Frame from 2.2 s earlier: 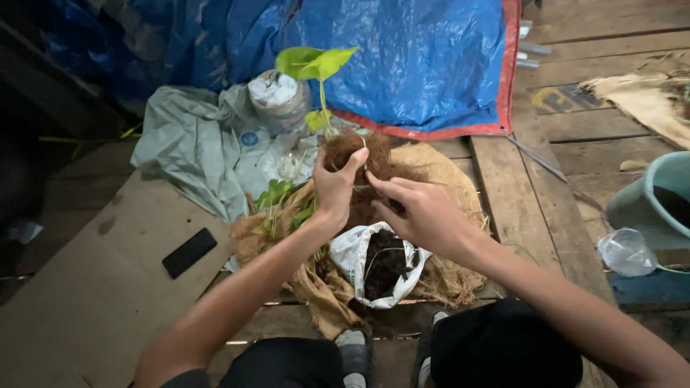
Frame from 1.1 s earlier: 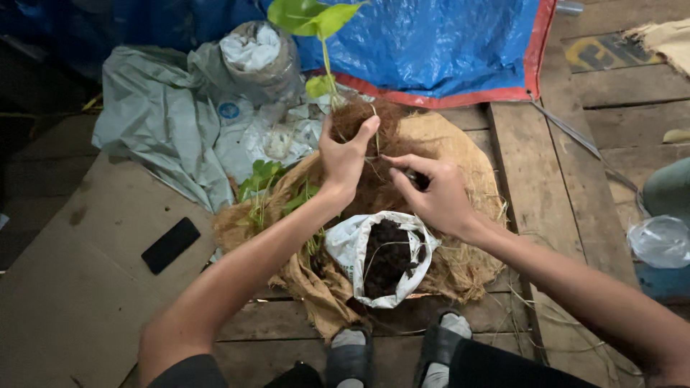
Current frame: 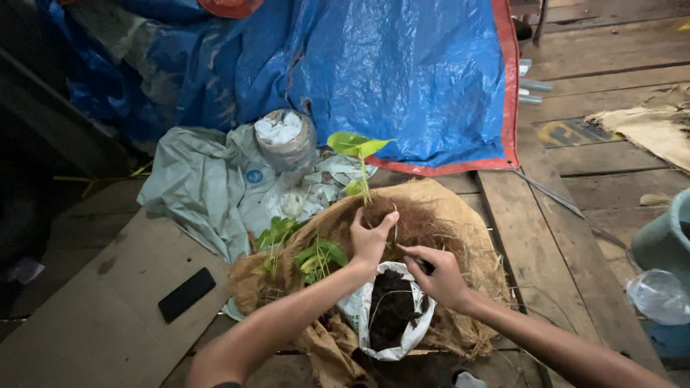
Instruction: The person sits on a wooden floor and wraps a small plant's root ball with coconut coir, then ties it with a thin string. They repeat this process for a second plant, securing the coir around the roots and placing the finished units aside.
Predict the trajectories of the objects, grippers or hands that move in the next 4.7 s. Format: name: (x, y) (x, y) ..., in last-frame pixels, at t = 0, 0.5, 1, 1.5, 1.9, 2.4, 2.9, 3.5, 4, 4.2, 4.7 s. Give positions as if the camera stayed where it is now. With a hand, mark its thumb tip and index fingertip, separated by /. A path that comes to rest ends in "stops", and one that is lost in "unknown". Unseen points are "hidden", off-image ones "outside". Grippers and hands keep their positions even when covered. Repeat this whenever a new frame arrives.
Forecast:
leafy plant with coir-wrapped root ball: (377, 210) (375, 209) (379, 224) (373, 229) (345, 225) (351, 195) (351, 200) (334, 217) (331, 236) (320, 226) (318, 223)
thin pale string: (396, 232) (396, 231) (398, 252) (398, 263) (381, 261) (391, 246) (390, 251) (369, 257) (363, 269) (360, 253) (355, 241)
left hand: (393, 213)/(383, 205) (392, 210)/(381, 202) (396, 225)/(385, 218) (399, 238)/(381, 217) (370, 229)/(357, 213) (377, 205)/(351, 183) (377, 210)/(360, 191) (357, 227)/(343, 208) (351, 241)/(332, 221) (342, 232)/(321, 214) (338, 229)/(312, 207)
right hand: (407, 260)/(401, 246) (411, 258)/(406, 245) (414, 281)/(405, 266) (417, 315)/(404, 284) (413, 316)/(397, 273) (423, 309)/(410, 270) (424, 309)/(410, 273) (413, 319)/(388, 282) (409, 320)/(379, 289) (412, 284)/(383, 268) (388, 264)/(378, 255)

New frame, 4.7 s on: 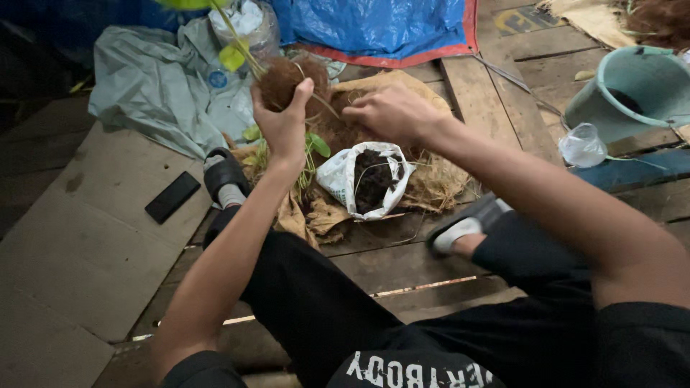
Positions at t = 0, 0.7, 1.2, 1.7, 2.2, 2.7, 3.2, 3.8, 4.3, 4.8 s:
leafy plant with coir-wrapped root ball: (284, 82) (298, 93) (329, 109) (341, 122) (341, 124) (332, 122) (337, 119) (362, 148) (359, 150) (351, 141)
thin pale string: (323, 103) (333, 125) (354, 131) (356, 142) (354, 139) (344, 133) (352, 138) (361, 139) (367, 142) (364, 129)
left hand: (306, 84)/(274, 68) (321, 95)/(293, 85) (352, 118)/(333, 100) (356, 130)/(344, 115) (353, 131)/(343, 122) (348, 132)/(334, 117) (354, 127)/(345, 118) (355, 146)/(358, 148) (360, 156)/(357, 141) (363, 149)/(350, 136)
right hand: (358, 123)/(347, 116) (356, 170)/(346, 161) (364, 149)/(360, 162) (363, 168)/(364, 179) (363, 160)/(364, 166) (353, 160)/(355, 172) (355, 171)/(357, 184) (378, 157)/(367, 150) (393, 132)/(396, 131) (390, 132)/(393, 128)

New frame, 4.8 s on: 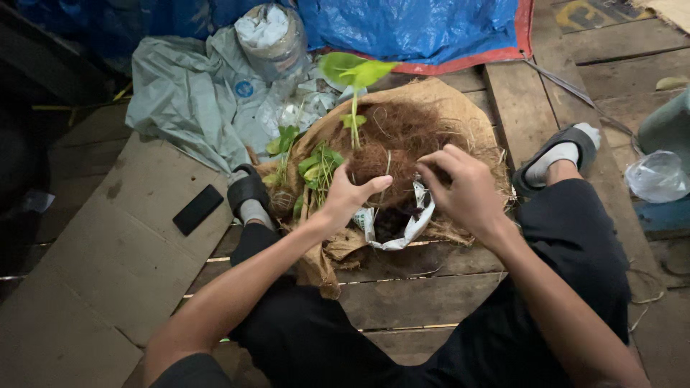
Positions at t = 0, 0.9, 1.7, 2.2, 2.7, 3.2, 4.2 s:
leafy plant with coir-wrapped root ball: (377, 170) (396, 165) (374, 199) (368, 192) (365, 179) (361, 167) (372, 153)
thin pale string: (390, 164) (389, 165) (395, 180) (376, 204) (371, 194) (369, 166) (377, 153)
left hand: (389, 181)/(377, 162) (350, 153)/(353, 137) (373, 177)/(376, 181) (360, 167)/(367, 172) (353, 159)/(359, 160) (331, 144)/(355, 148) (356, 168)/(349, 137)
right hand: (419, 169)/(423, 163) (400, 181)/(411, 152) (414, 181)/(413, 176) (397, 193)/(394, 180) (390, 203)/(386, 183) (373, 206)/(383, 164) (399, 178)/(400, 138)

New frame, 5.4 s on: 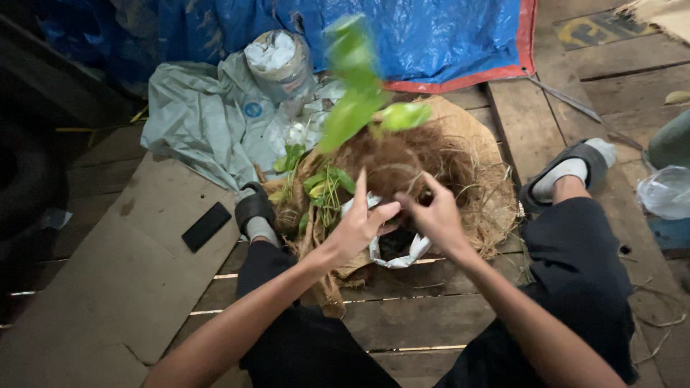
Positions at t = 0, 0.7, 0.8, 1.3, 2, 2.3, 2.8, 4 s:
leafy plant with coir-wrapped root ball: (388, 167) (376, 189) (370, 187) (370, 186) (380, 214) (378, 218) (375, 220) (385, 185)
thin pale string: (399, 169) (387, 182) (381, 181) (374, 188) (376, 233) (373, 237) (370, 230) (389, 193)
left hand: (391, 199)/(365, 165) (377, 190)/(382, 182) (375, 192)/(375, 182) (391, 202)/(365, 170) (376, 214)/(381, 176) (381, 225)/(390, 201) (365, 197)/(376, 194) (372, 156)/(386, 165)
right hand: (395, 198)/(403, 171) (400, 204)/(396, 216) (398, 205)/(393, 215) (401, 195)/(401, 220) (397, 228)/(391, 221) (395, 234)/(390, 216) (409, 220)/(404, 202) (411, 189)/(412, 179)

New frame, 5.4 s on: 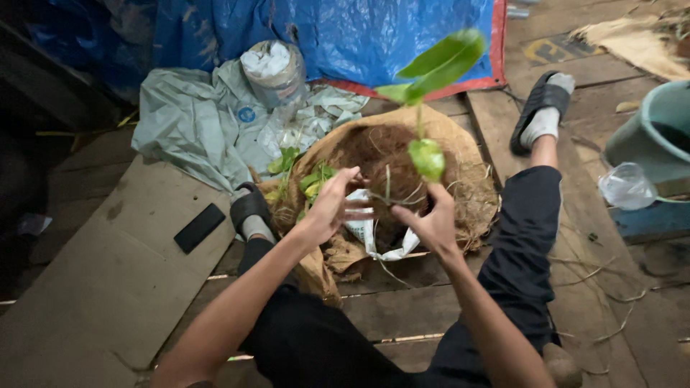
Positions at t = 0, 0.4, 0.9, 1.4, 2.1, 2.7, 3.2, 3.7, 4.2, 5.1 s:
leafy plant with coir-wrapped root ball: (397, 181) (376, 193) (370, 188) (364, 181) (363, 178) (342, 161) (353, 167) (376, 183) (382, 180) (334, 166)
thin pale string: (390, 192) (373, 207) (368, 199) (370, 191) (366, 185) (366, 170) (368, 172) (388, 190) (389, 176) (344, 162)
left hand: (351, 166)/(362, 178) (351, 163)/(382, 177) (355, 165)/(377, 177) (351, 162)/(360, 165) (359, 170)/(355, 159) (356, 157)/(334, 143) (349, 156)/(340, 152) (370, 170)/(366, 167) (373, 183)/(360, 160) (339, 168)/(347, 161)
right hand: (391, 210)/(407, 178) (383, 220)/(386, 181) (383, 208)/(394, 175) (390, 186)/(394, 175) (384, 176)/(382, 170) (374, 184)/(373, 170) (375, 203)/(371, 212) (376, 210)/(373, 207) (412, 199)/(391, 191) (381, 208)/(377, 203)

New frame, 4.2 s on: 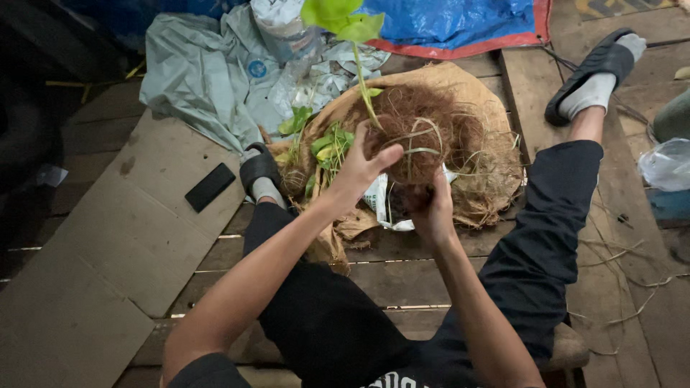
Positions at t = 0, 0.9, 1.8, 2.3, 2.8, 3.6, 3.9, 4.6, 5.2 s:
leafy plant with coir-wrapped root ball: (408, 148) (357, 129) (359, 132) (384, 125) (417, 112) (357, 139) (380, 152) (395, 178) (377, 178)
thin pale string: (416, 143) (368, 125) (376, 144) (388, 114) (414, 122) (372, 140) (380, 150) (396, 181) (379, 181)
left hand: (399, 150)/(385, 124) (362, 132)/(371, 124) (369, 123)/(368, 120) (385, 136)/(368, 114) (393, 144)/(373, 105) (375, 157)/(347, 109) (401, 179)/(361, 125) (377, 148)/(399, 153) (365, 164)/(375, 169)
right hand: (439, 170)/(416, 160) (405, 178)/(401, 172) (375, 182)/(384, 163) (374, 171)/(412, 142) (425, 144)/(427, 132) (391, 173)/(386, 160) (400, 169)/(391, 165) (409, 200)/(407, 187) (417, 185)/(414, 169)

